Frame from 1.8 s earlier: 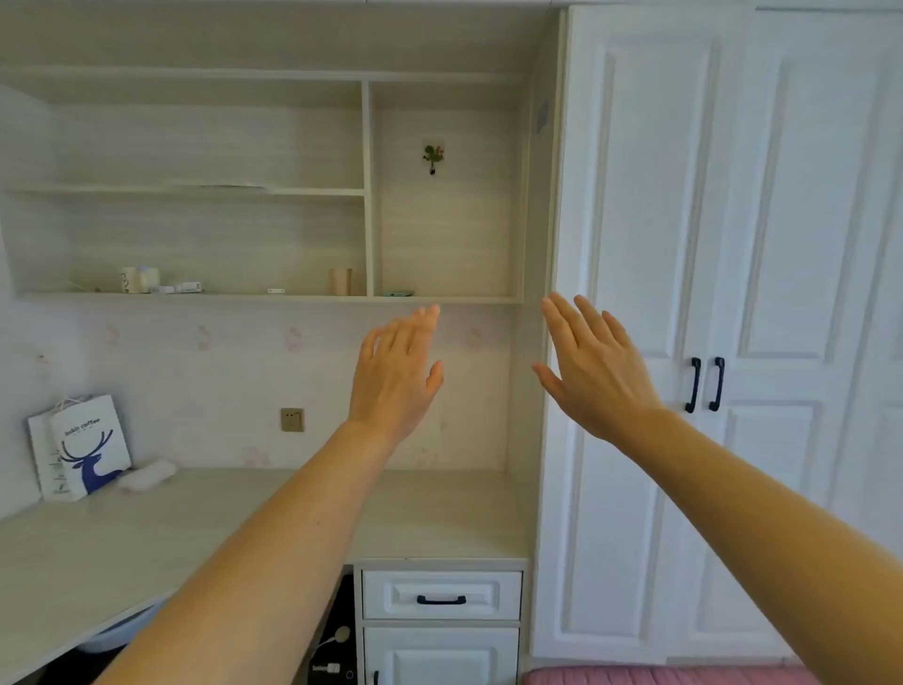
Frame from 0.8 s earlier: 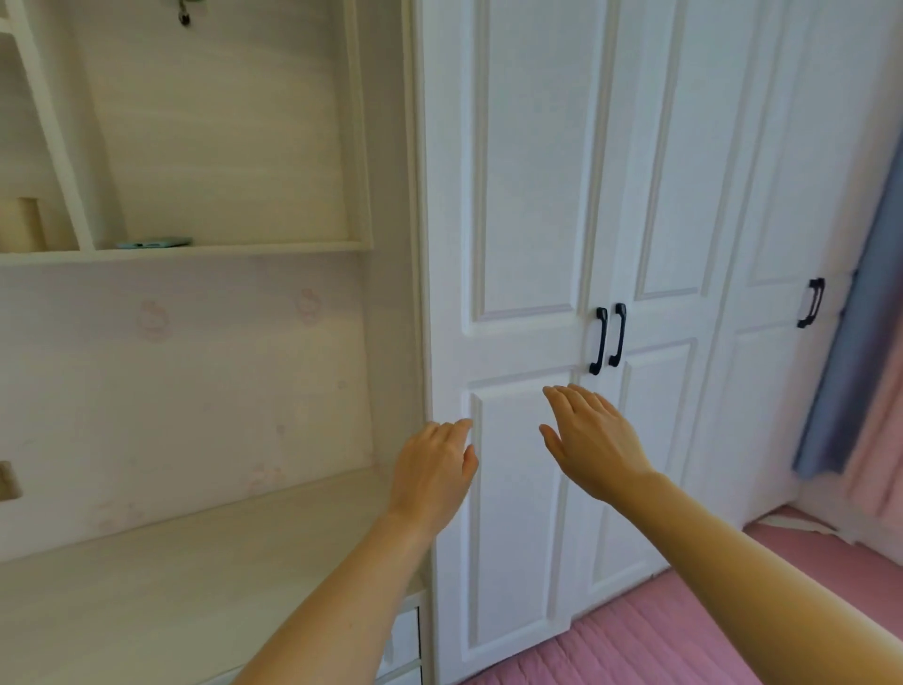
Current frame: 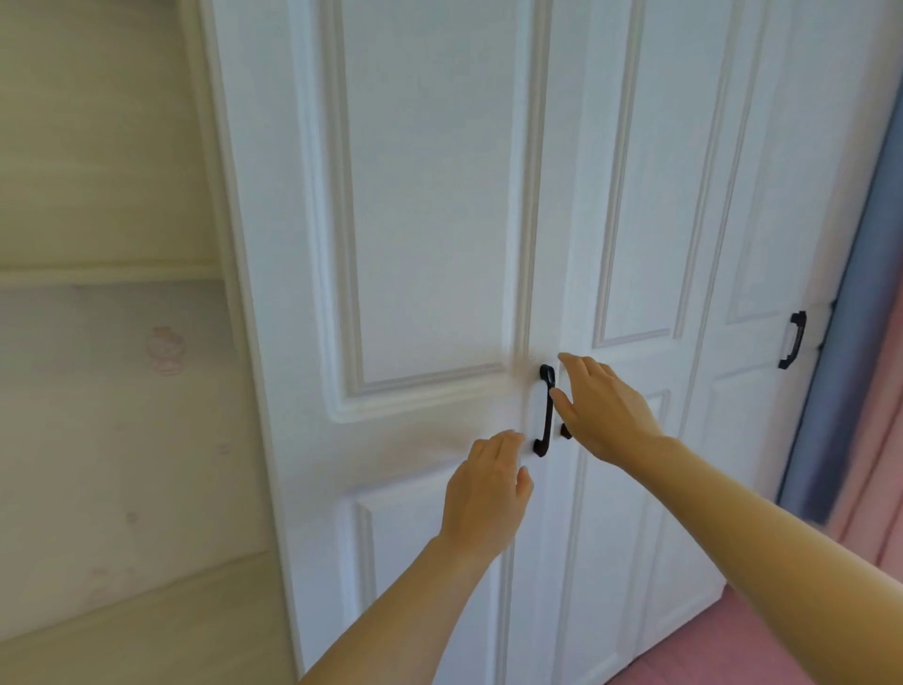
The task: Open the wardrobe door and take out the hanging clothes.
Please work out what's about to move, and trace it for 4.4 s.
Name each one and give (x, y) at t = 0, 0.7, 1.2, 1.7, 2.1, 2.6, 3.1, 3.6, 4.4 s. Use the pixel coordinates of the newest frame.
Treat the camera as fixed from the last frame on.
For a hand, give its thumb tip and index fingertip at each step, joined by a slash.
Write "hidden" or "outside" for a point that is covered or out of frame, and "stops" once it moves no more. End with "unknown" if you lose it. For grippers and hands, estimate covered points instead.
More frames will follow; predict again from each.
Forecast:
white wardrobe door with black handle: (430, 346) (426, 348) (445, 371) (457, 408) (428, 482) (387, 497) (336, 502) (260, 498) (214, 493)
left hand: (522, 467)/(521, 434) (560, 432)/(548, 396) (603, 470)/(588, 434) (639, 558)/(641, 526) outside/(625, 684) outside outside unknown
right hand: (555, 385)/(564, 352) (560, 318)/(565, 302) (624, 386)/(597, 384) (678, 425)/(657, 417) (713, 551)/(700, 533) outside/(555, 617) outside unknown

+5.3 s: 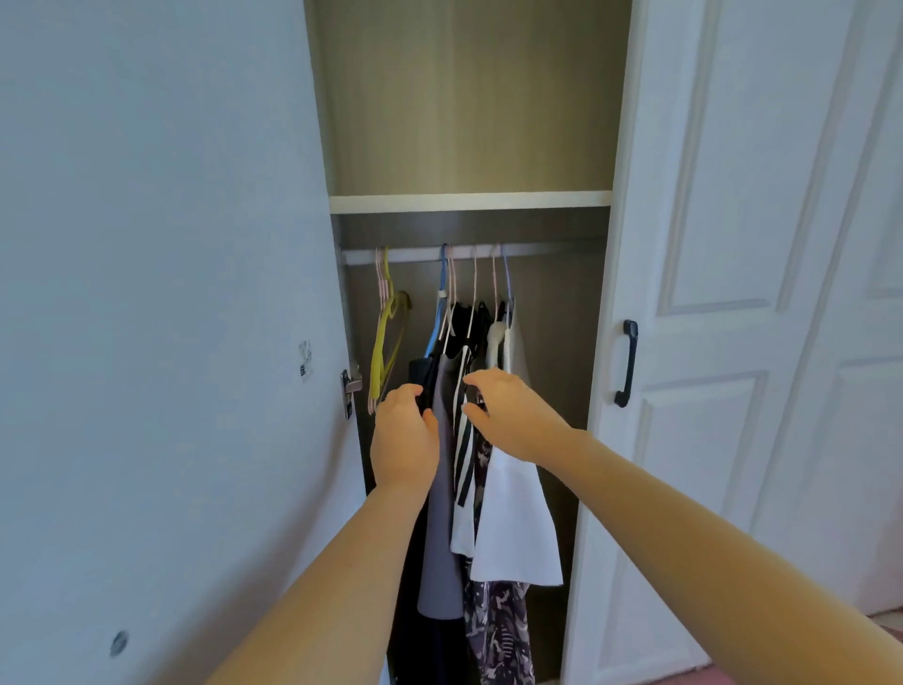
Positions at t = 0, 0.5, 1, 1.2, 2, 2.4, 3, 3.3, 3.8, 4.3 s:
black drawstring shorts on blue hanger: (416, 544) (416, 544) (416, 544) (438, 497) (440, 469) (437, 459) (439, 460) (445, 459) (474, 497) (517, 617)
black garment on pink hanger: (449, 353) (449, 353) (449, 353) (469, 449) (472, 440) (472, 430) (490, 434) (496, 435) (534, 471) (649, 636)
left hand: (427, 405)/(419, 382) (416, 396)/(407, 380) (446, 383)/(432, 373) (451, 374)/(436, 354) (441, 328)/(448, 321) (430, 312)/(437, 303) (434, 300)/(438, 294) (442, 295)/(449, 288) (469, 323)/(481, 313) (500, 398)/(511, 382)
right hand: (466, 402)/(463, 375) (440, 390)/(430, 361) (465, 378)/(471, 370) (479, 385)/(480, 370) (475, 340)/(467, 336) (476, 329)/(463, 323) (486, 324)/(478, 318) (491, 326)/(484, 322) (520, 341)/(506, 341) (582, 413)/(562, 408)

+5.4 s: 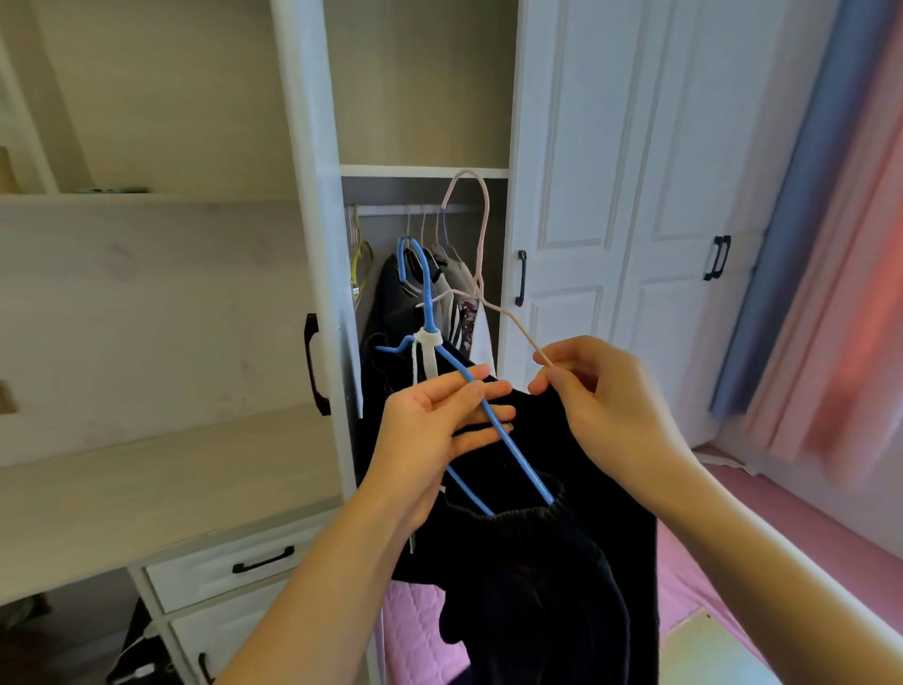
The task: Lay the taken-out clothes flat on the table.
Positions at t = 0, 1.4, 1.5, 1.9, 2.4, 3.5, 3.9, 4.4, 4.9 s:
black drawstring shorts on blue hanger: (529, 614) hidden hidden hidden outside outside outside outside outside
black garment on pink hanger: (593, 516) outside outside outside outside outside outside outside outside
left hand: (482, 385)/(493, 373) outside outside outside outside outside outside outside outside
right hand: (549, 364)/(530, 359) outside outside outside outside outside outside outside outside

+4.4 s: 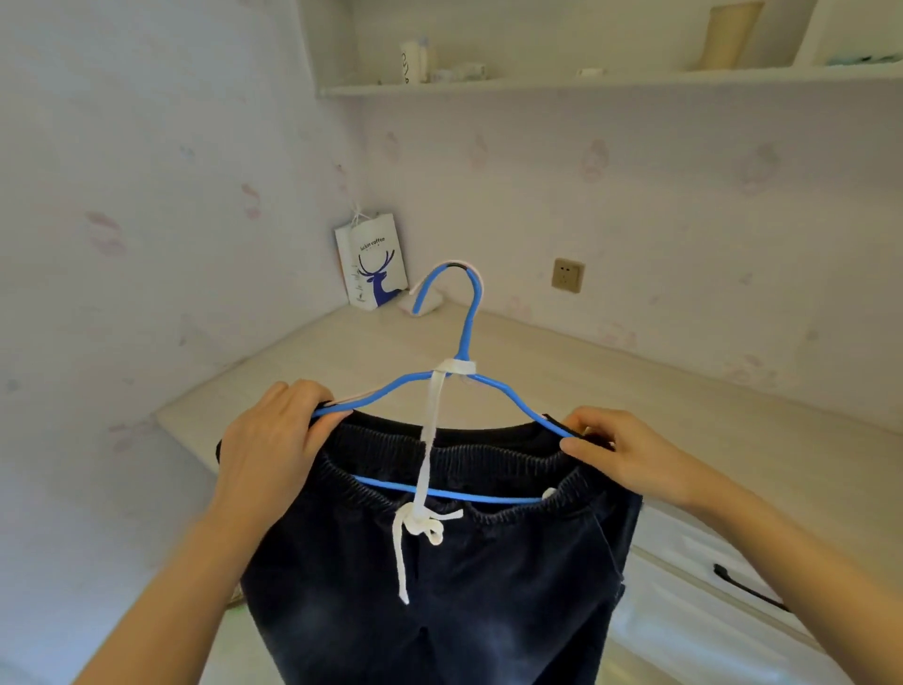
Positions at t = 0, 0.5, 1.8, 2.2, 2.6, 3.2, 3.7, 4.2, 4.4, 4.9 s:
black drawstring shorts on blue hanger: (430, 600) (435, 495) (367, 364) (371, 384) (373, 405) (379, 417) (358, 399) stops
black garment on pink hanger: (473, 452) (450, 362) (360, 259) (357, 280) (355, 303) (358, 312) (344, 298) (344, 303) (344, 305) (350, 308)
left hand: (346, 405)/(324, 412) (336, 342)/(322, 343) (299, 264)/(300, 264) (307, 292)/(306, 296) (316, 321)/(315, 324) (297, 346)/(299, 356) (280, 322)/(279, 327) (282, 326)/(276, 328) (303, 339)/(293, 329) (332, 348)/(323, 333)
right hand: (560, 443)/(561, 449) (533, 344)/(528, 343) (401, 256)/(399, 254) (394, 280)/(394, 282) (394, 304)/(396, 306) (400, 314)/(401, 318) (383, 296)/(383, 299) (380, 299)/(381, 303) (380, 306)/(383, 310) (385, 308)/(388, 311)

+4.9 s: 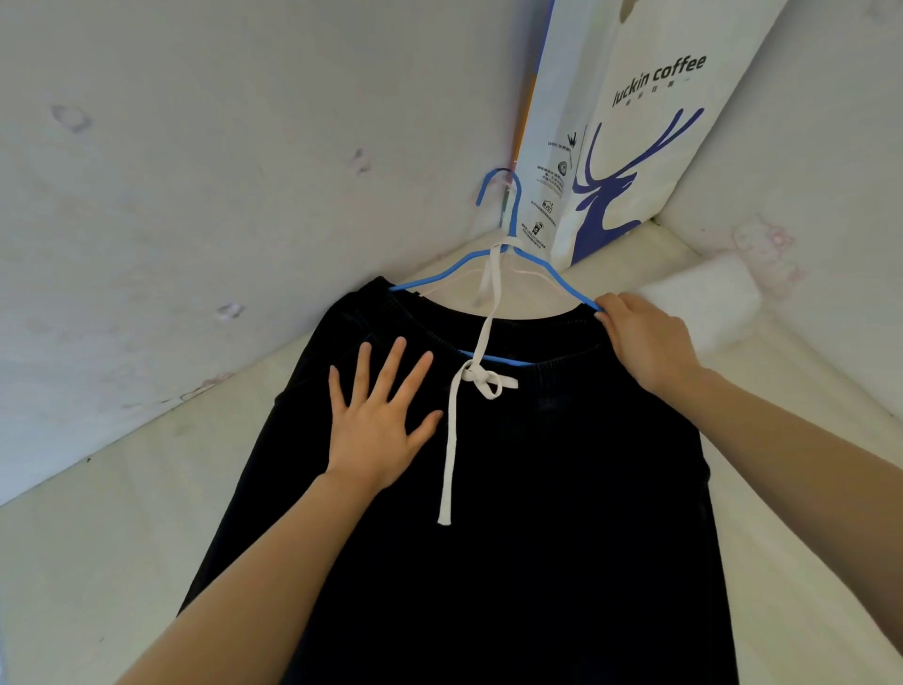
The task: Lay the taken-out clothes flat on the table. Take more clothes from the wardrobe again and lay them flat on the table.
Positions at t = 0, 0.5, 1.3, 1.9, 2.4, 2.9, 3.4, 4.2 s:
black drawstring shorts on blue hanger: (473, 516) (466, 531) (452, 605) (452, 605) (452, 605) (452, 605) (452, 605) hidden
black garment on pink hanger: (515, 336) (530, 352) (573, 393) hidden hidden hidden hidden hidden
left hand: (433, 410)/(421, 353) (433, 418)/(418, 362) (461, 672)/(446, 605) outside outside unknown
right hand: (601, 312)/(604, 311) (605, 349)/(607, 324) outside/(633, 603) outside outside unknown

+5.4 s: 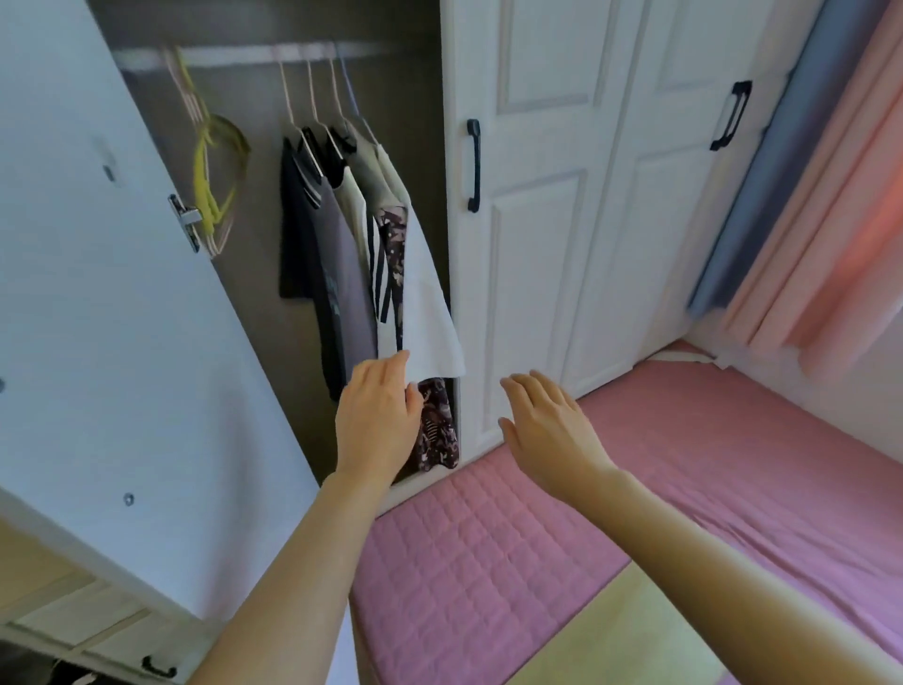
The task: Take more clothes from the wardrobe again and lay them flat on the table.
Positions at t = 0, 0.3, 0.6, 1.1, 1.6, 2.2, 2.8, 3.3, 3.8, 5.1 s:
purple-gray T-shirt on pink hanger: (332, 282) (332, 282) (332, 282) (332, 282) (327, 283) (315, 260) (314, 248) (341, 285) (369, 405) hidden
light gray shirt with black stripes on pink hanger: (370, 261) (370, 261) (370, 261) (370, 261) (369, 286) (358, 278) (356, 267) (393, 294) (443, 377) outside
left hand: (416, 386)/(405, 358) (382, 295)/(369, 271) (365, 254)/(349, 220) (343, 218)/(311, 178) (315, 202)/(289, 168) (287, 171)/(295, 165) (279, 147)/(286, 137) (316, 191)/(321, 174) (362, 274)/(372, 264) outside
right hand: (507, 421)/(511, 384) (457, 324)/(459, 298) (408, 254)/(407, 234) (358, 200)/(358, 187) (342, 187)/(345, 174) (335, 175)/(329, 164) (330, 147)/(320, 135) (359, 176)/(351, 163) (410, 244)/(398, 234) outside

